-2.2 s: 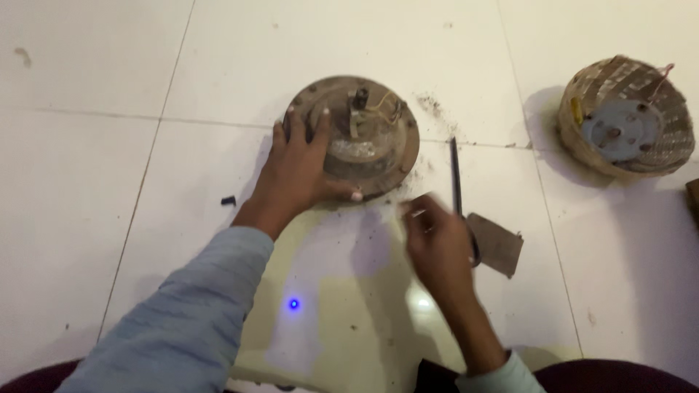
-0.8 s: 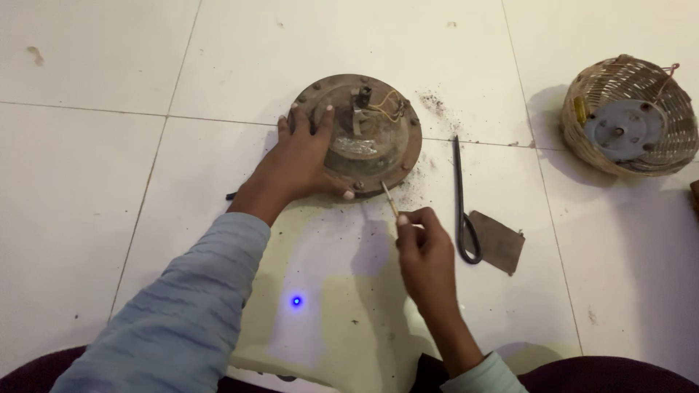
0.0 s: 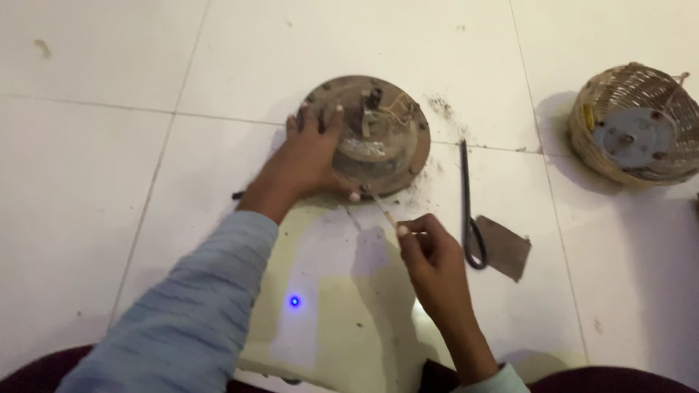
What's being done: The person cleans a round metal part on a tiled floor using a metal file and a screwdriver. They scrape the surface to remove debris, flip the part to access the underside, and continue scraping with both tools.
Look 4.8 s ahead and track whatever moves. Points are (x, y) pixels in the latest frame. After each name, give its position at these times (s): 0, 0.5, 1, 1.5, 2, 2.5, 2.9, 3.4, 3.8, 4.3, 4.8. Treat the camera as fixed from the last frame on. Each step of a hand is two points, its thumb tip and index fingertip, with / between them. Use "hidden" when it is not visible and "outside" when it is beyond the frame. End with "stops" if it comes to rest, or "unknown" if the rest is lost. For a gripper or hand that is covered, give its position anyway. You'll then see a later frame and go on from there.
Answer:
small yellow-handled screwdriver: (392, 222) (410, 218) (417, 213) (380, 233) (401, 226) (377, 233) (438, 214) (405, 226) (379, 234) (383, 228) (423, 160)
right hand: (396, 229)/(397, 236) (409, 222)/(409, 228) (414, 230)/(413, 210) (393, 246)/(384, 225) (414, 238)/(401, 222) (397, 246)/(386, 227) (437, 232)/(431, 215) (413, 240)/(405, 222) (398, 244)/(388, 232) (403, 241)/(393, 230) (423, 169)/(424, 156)

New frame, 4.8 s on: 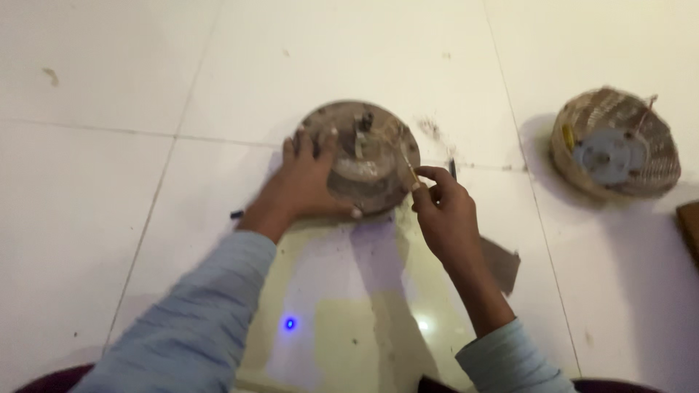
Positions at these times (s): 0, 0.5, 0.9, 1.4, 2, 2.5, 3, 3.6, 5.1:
small yellow-handled screwdriver: (414, 178) (403, 170) (407, 169) (393, 177) (393, 182) (402, 170) (402, 152) (409, 155) (413, 165)
left hand: (358, 216)/(329, 133) (371, 198)/(332, 131) (371, 199)/(332, 131) (365, 196)/(333, 129) (369, 196)/(331, 128) (370, 196)/(333, 128) (366, 195)/(333, 128) (371, 194)/(334, 124) (373, 193)/(336, 124)
right hand: (414, 187)/(415, 175) (415, 179)/(411, 164) (409, 176)/(408, 162) (397, 182)/(396, 173) (395, 185)/(396, 176) (396, 170)/(395, 168) (400, 167)/(398, 160) (404, 162)/(403, 153) (409, 163)/(411, 161)

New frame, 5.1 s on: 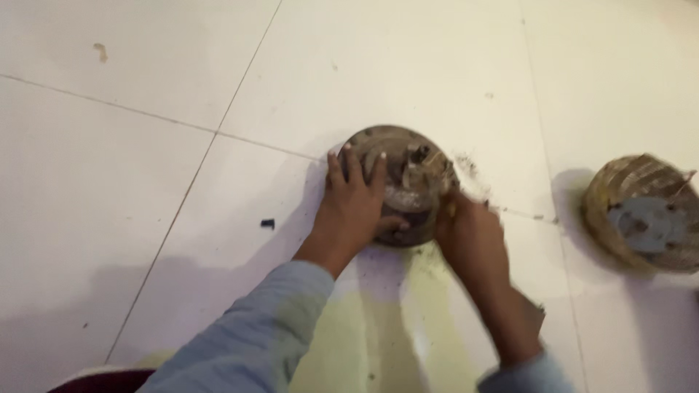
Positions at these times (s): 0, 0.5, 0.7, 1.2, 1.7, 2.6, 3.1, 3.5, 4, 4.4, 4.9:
small yellow-handled screwdriver: (449, 205) (454, 219) (448, 192) (446, 213) (446, 188) (446, 211) (445, 218) (424, 214) (427, 200) (423, 212) (427, 205)
right hand: (446, 203)/(446, 200) (447, 214)/(448, 209) (447, 208)/(443, 199) (448, 210)/(449, 202) (440, 201)/(439, 195) (447, 209)/(447, 203) (437, 218)/(435, 208) (427, 220)/(421, 221) (426, 212)/(423, 217) (426, 215)/(419, 219) (429, 208)/(422, 210)

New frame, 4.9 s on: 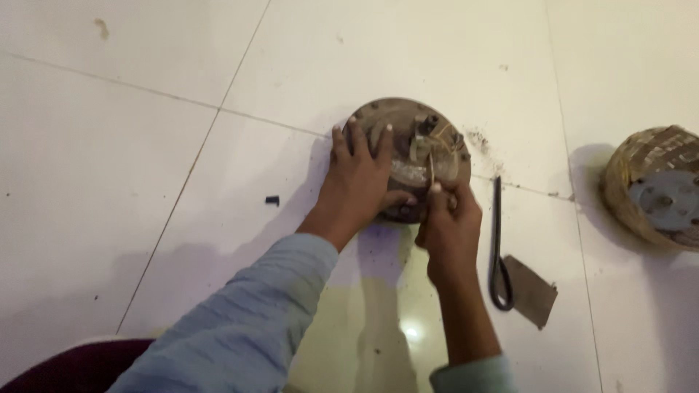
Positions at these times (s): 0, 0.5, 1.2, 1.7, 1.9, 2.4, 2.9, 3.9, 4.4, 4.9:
small yellow-handled screwdriver: (434, 181) (434, 181) (437, 172) (429, 190) (427, 188) (441, 180) (445, 188) (464, 183) (409, 163) (454, 184)
right hand: (436, 184)/(428, 187) (435, 183)/(427, 187) (441, 183)/(435, 184) (433, 197)/(428, 199) (431, 192)/(425, 190) (447, 185)/(449, 183) (449, 200)/(449, 192) (461, 195)/(451, 183) (429, 193)/(429, 177) (451, 196)/(445, 182)

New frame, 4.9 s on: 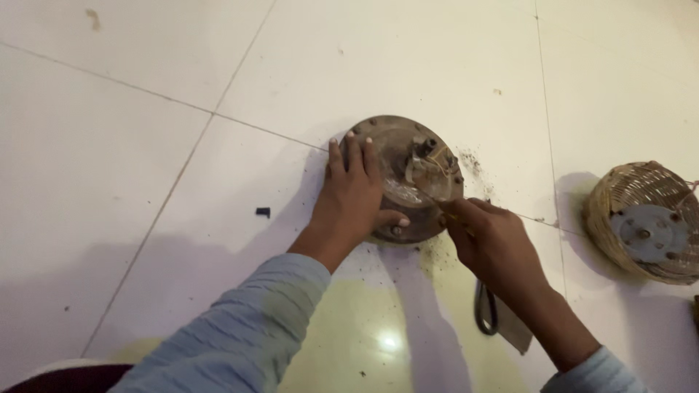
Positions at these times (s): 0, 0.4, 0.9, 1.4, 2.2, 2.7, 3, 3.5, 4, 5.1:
small yellow-handled screwdriver: (442, 207) (445, 208) (448, 216) (446, 203) (414, 224) (416, 198) (412, 188) (410, 202) (409, 215) (415, 214)
left hand: (404, 226)/(364, 140) (405, 223)/(366, 139) (406, 225)/(366, 139) (406, 225)/(369, 139) (401, 217)/(367, 138) (407, 215)/(368, 137) (405, 216)/(369, 140) (387, 196)/(371, 140) (404, 218)/(370, 143) (407, 214)/(370, 139)
right hand: (439, 219)/(434, 204) (443, 218)/(442, 205) (434, 216)/(432, 201) (447, 211)/(441, 201) (411, 238)/(411, 207) (411, 198)/(416, 204) (410, 202)/(417, 211) (390, 196)/(399, 203) (403, 220)/(411, 219) (413, 218)/(418, 215)

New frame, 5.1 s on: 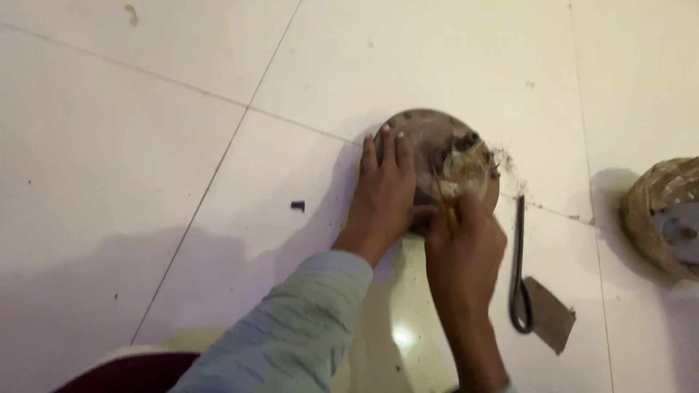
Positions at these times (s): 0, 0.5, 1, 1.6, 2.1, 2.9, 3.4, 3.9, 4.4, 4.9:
small yellow-handled screwdriver: (448, 210) (438, 202) (444, 217) (439, 215) (443, 217) (433, 210) (434, 205) (436, 204) (447, 210) (445, 194)
left hand: (435, 210)/(400, 133) (431, 208)/(400, 134) (432, 214)/(395, 133) (429, 211)/(397, 136) (430, 212)/(399, 137) (417, 200)/(400, 134) (410, 188)/(398, 142) (409, 176)/(400, 135) (439, 219)/(389, 132) (439, 209)/(390, 140)
right hand: (445, 214)/(450, 211) (437, 218)/(439, 212) (434, 217)/(441, 214) (434, 218)/(439, 212) (434, 212)/(442, 209) (427, 213)/(433, 212) (428, 210)/(442, 192) (429, 210)/(445, 185) (446, 215)/(456, 214) (441, 190)/(445, 191)

